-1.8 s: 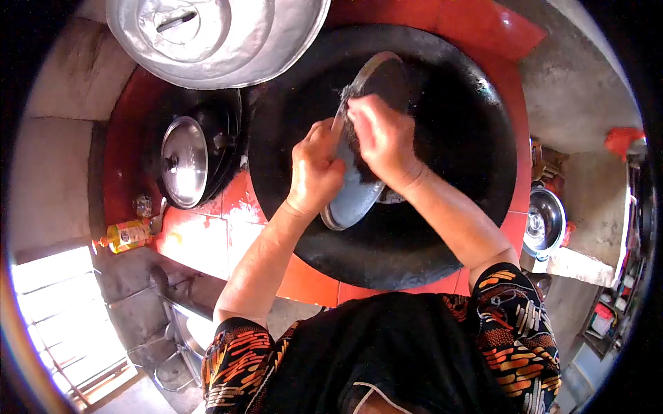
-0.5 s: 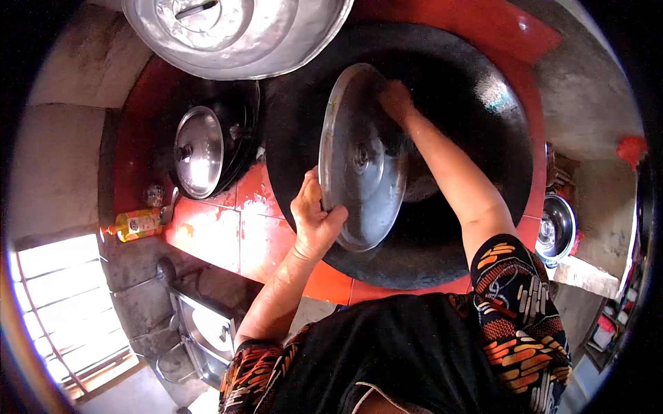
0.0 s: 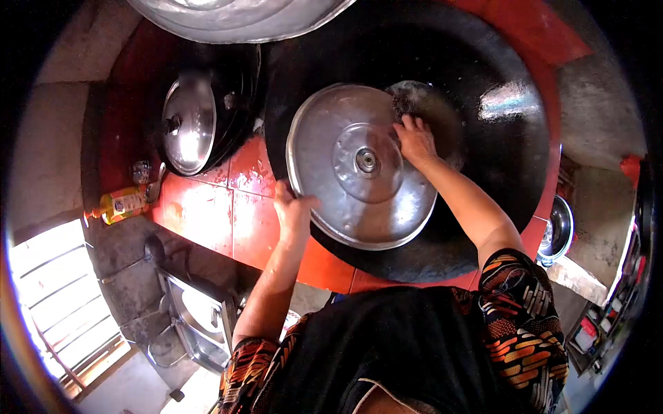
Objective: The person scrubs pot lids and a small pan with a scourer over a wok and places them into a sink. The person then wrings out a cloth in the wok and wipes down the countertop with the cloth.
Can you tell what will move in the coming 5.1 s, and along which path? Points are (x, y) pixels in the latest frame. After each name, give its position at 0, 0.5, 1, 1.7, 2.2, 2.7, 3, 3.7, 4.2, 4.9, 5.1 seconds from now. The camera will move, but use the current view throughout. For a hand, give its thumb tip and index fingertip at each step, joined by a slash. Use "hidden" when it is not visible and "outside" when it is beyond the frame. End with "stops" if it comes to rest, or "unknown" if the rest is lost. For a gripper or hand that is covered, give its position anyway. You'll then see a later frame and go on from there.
large aluminium pot lid with knob: (363, 166) (372, 164) (383, 160) (396, 172) (411, 173) (406, 187) (376, 224) (445, 198) (286, 300) (200, 309) (207, 305)
steel wool scourer: (400, 110) (331, 125) (303, 140) (356, 95) (340, 123) hidden hidden hidden hidden hidden hidden
left hand: (312, 200)/(301, 182) (321, 189)/(311, 163) (329, 186)/(319, 166) (335, 182)/(326, 161) (342, 179)/(331, 164) (349, 184)/(337, 171) (374, 222)/(360, 208) (394, 323)/(399, 320) (188, 336)/(189, 331) (176, 318)/(180, 317) (173, 321)/(176, 323)
right hand: (402, 136)/(396, 121) (347, 126)/(333, 113) (325, 159)/(309, 144) (372, 102)/(359, 98) (348, 125)/(340, 118) (465, 140)/(468, 134) (484, 149)/(482, 142) (564, 105)/(548, 98) (511, 311)/(511, 297) (184, 324)/(175, 311) (192, 319)/(184, 310)

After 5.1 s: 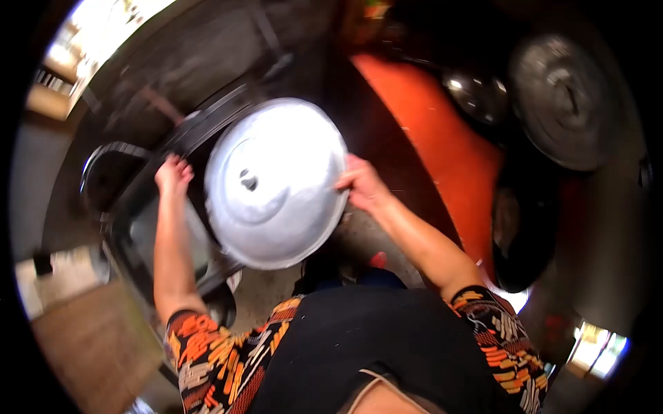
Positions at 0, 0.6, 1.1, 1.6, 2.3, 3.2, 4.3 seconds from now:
large aluminium pot lid with knob: (276, 183) (278, 181) (277, 153) stops
stainless steel lid with black knob: (477, 96) (477, 96) (477, 96) (476, 89) (457, 45) (431, 41) (431, 41)
left hand: (170, 153)/(175, 160) (190, 130)/(192, 140) (291, 149)/(282, 139) (444, 157)/(446, 149) (417, 110)/(416, 105) (450, 91)/(448, 79) (460, 82)/(464, 85)
right hand: (339, 182)/(328, 161) (324, 182)/(321, 171) (482, 159)/(475, 154) (501, 116)/(499, 118) (488, 56)/(488, 57) (497, 73)/(495, 79) (506, 109)/(505, 111)

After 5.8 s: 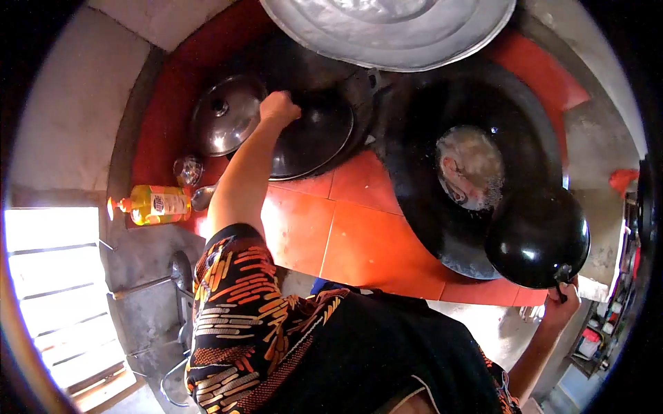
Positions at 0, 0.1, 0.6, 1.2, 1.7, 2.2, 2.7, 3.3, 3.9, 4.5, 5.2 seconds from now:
small black pan: (537, 237) (539, 239) (562, 245) (557, 341) (492, 371) (534, 340) (570, 297) (593, 272) (572, 237) (557, 237) (558, 230)
black pot lid with metal rim: (306, 137) (300, 136) (230, 176) (426, 224) (473, 212) (479, 201) (489, 202) stops
left hand: (295, 111)/(288, 103) (286, 110)/(282, 104) (223, 203)/(226, 175) (440, 214)/(447, 195) (490, 203)/(484, 194) (493, 183)/(484, 182) (503, 177)/(494, 169) (548, 225)/(557, 204) (545, 221)/(553, 200) stops
right hand: (565, 286)/(570, 264) (567, 287)/(571, 266) (578, 284)/(584, 266) (558, 373)/(563, 362) (495, 377)/(497, 376) (526, 358)/(529, 352) (564, 319)/(566, 314) (591, 289)/(593, 283) (571, 246)/(570, 245) (556, 253)/(555, 252) (559, 269)/(559, 266)

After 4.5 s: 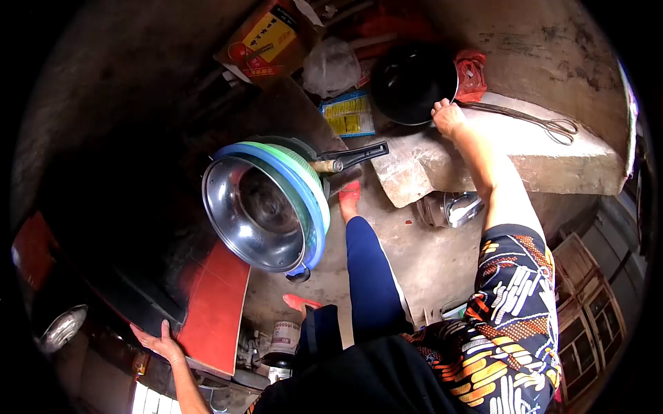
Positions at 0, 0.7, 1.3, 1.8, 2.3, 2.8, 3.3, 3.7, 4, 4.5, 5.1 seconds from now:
small black pan: (413, 83) (353, 114) hidden hidden hidden hidden hidden hidden hidden hidden hidden
black pot lid with metal rim: (138, 332) (138, 332) (138, 332) (144, 336) (146, 349) (132, 367) (122, 340) (120, 333) (124, 337) (122, 342) (127, 347)
pinkish-grey dishcloth: (127, 339) (127, 339) (127, 339) (127, 339) (127, 339) (128, 300) (116, 280) (123, 336) (117, 319) (126, 281) (106, 287)
left hand: (161, 321)/(132, 324) (165, 320)/(131, 327) (178, 395)/(170, 397) (174, 374)/(168, 364) (151, 366)/(149, 356) (136, 379)/(134, 372) (125, 349)/(128, 345) (125, 341)/(125, 335) (125, 339)/(127, 339) (114, 347)/(113, 342) (124, 350)/(123, 347)
right hand: (438, 119)/(437, 114) (417, 214)/(414, 206) (242, 387)/(237, 383) (133, 350)/(128, 347) (138, 357)/(132, 351) (127, 310)/(119, 301) (120, 294)/(117, 288) (131, 349)/(125, 347) (105, 323)/(102, 318) (124, 293)/(117, 286) (91, 293)/(90, 287)

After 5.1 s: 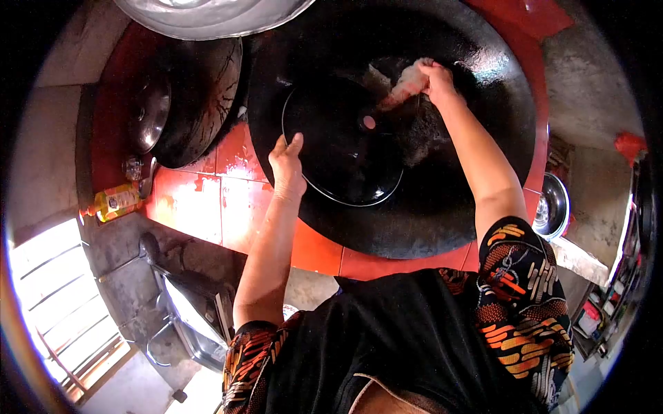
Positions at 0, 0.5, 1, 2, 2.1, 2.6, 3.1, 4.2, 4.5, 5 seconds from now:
steel wool scourer: hidden hidden hidden hidden hidden hidden (425, 113) (434, 94) (343, 85) (407, 122)
black pot lid with metal rim: (343, 140) (321, 132) (316, 138) (346, 138) (346, 137) (348, 135) (282, 103) (390, 119) stops
pinkish-grey dishcloth: (408, 85) (467, 52) (389, 90) (333, 82) (354, 79) (346, 124) (380, 160) hidden hidden hidden
left hand: (298, 134)/(301, 130) (282, 141)/(279, 134) (270, 146)/(273, 145) (303, 133)/(311, 140) (304, 132)/(311, 146) (298, 130)/(306, 151) (254, 133)/(245, 128) (409, 126)/(405, 96) (403, 121)/(402, 100) (397, 123)/(397, 94)
right hand: (420, 61)/(419, 58) (494, 32)/(486, 20) (380, 115)/(372, 101) (324, 75)/(331, 66) (338, 71)/(345, 65) (342, 163)/(339, 153) (410, 129)/(411, 117) (441, 107)/(438, 95) (361, 80)/(347, 78) (423, 133)/(414, 118)

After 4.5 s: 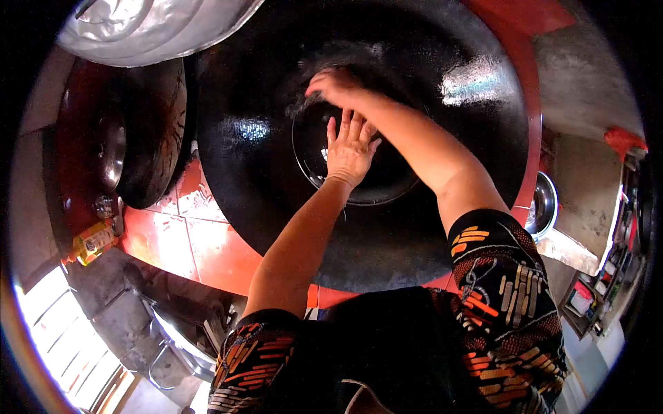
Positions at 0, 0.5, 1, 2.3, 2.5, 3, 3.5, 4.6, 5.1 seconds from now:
steel wool scourer: (305, 101) (381, 141) (383, 74) (372, 66) (345, 70) (379, 191) (373, 213) stops
black pot lid with metal rim: (354, 140) (356, 136) (362, 131) (361, 133) (363, 136) (357, 139) (352, 145) (262, 188) (303, 166)
pinkish-grey dishcloth: hidden hidden hidden hidden hidden hidden hidden (412, 111) (347, 129)
left hand: (376, 141)/(373, 116) (369, 143)/(368, 111) (372, 141)/(368, 111) (378, 94)/(395, 81) (345, 87)/(351, 77) (374, 207)/(381, 187) (358, 206)/(359, 200) (245, 234)/(214, 207) (289, 200)/(264, 175)
right hand: (326, 92)/(309, 90) (399, 151)/(388, 135) (398, 88)/(391, 75) (360, 146)/(352, 126) (361, 144)/(352, 125) (361, 139)/(355, 118) (370, 149)/(362, 131) (382, 155)/(373, 139) (355, 152)/(347, 119)

